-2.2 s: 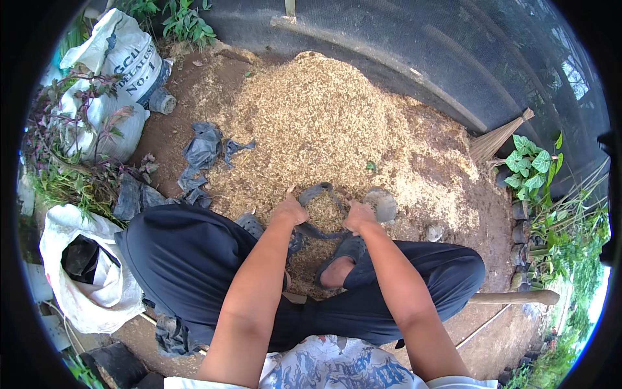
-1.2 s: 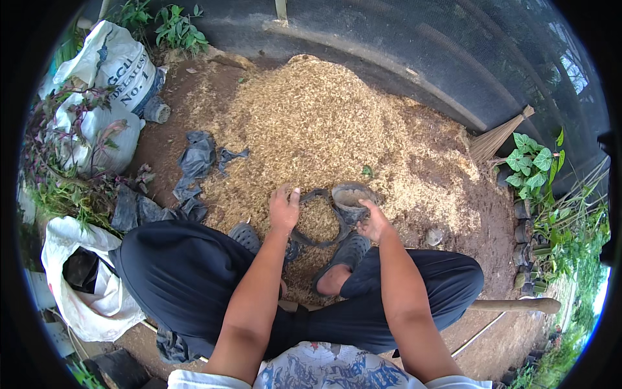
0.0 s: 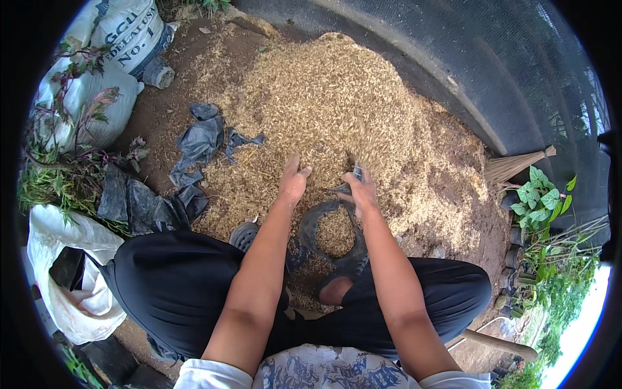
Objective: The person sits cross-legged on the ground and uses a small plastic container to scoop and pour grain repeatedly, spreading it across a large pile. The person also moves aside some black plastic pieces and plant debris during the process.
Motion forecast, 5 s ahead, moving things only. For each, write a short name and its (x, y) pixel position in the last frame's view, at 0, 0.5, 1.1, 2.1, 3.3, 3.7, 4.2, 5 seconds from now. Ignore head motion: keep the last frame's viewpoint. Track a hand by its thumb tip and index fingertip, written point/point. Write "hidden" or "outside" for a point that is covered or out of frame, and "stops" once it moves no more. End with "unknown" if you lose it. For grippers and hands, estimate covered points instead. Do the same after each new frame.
small gray plastic container: (352, 179) (387, 184) (385, 219) (375, 218) (376, 222) (376, 222) (376, 220) (392, 217)
left hand: (310, 166)/(294, 152) (332, 167)/(321, 150) (324, 217)/(309, 203) (317, 199)/(314, 194) (309, 224)/(303, 212) (306, 216)/(303, 208) (304, 226)/(299, 216) (329, 241)/(327, 233)
right hand: (344, 175)/(356, 163) (392, 180)/(390, 176) (375, 233)/(388, 202) (367, 238)/(383, 198) (369, 244)/(383, 202) (368, 245)/(383, 202) (367, 243)/(383, 200) (387, 227)/(410, 192)

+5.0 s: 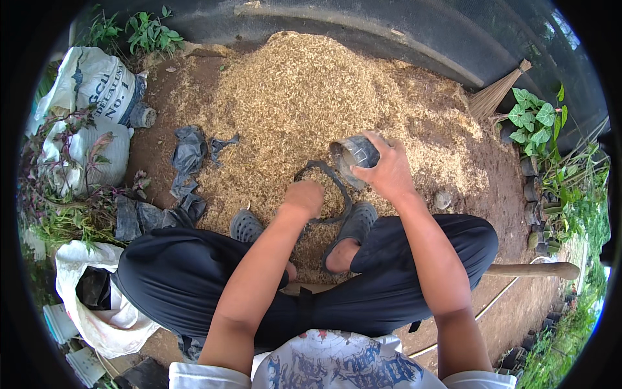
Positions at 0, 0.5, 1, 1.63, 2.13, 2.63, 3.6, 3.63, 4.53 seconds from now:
small gray plastic container: (355, 159) (349, 162) (358, 152) (371, 138) (342, 138) (326, 138) (359, 164) (356, 166) (342, 172)
left hand: (316, 207)/(313, 200) (319, 213)/(320, 215) (251, 186)/(243, 178) (268, 157)/(257, 139) (284, 151)/(266, 136) (303, 136)/(284, 118) (303, 173)/(295, 164) (303, 178)/(294, 170) (295, 180)/(296, 167)
right hand: (355, 170)/(367, 132) (350, 172)/(361, 133) (356, 158)/(374, 129) (365, 144)/(389, 129) (330, 143)/(350, 129) (323, 134)/(330, 134) (358, 172)/(362, 143) (356, 178)/(358, 148) (340, 191)/(345, 150)

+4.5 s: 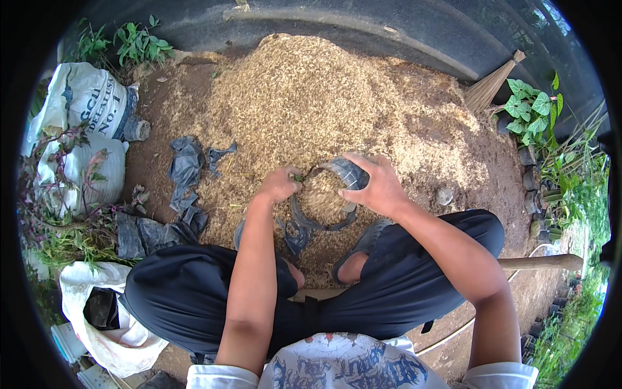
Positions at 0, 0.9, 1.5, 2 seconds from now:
small gray plastic container: (345, 177) (343, 173) (369, 159) (381, 150)
left hand: (298, 187)/(297, 173) (297, 205)/(292, 179) (341, 184)/(327, 159) (345, 196)/(329, 165)
right hand: (345, 196)/(347, 154) (350, 199)/(341, 155) (371, 175)/(377, 131) (382, 162)/(392, 125)

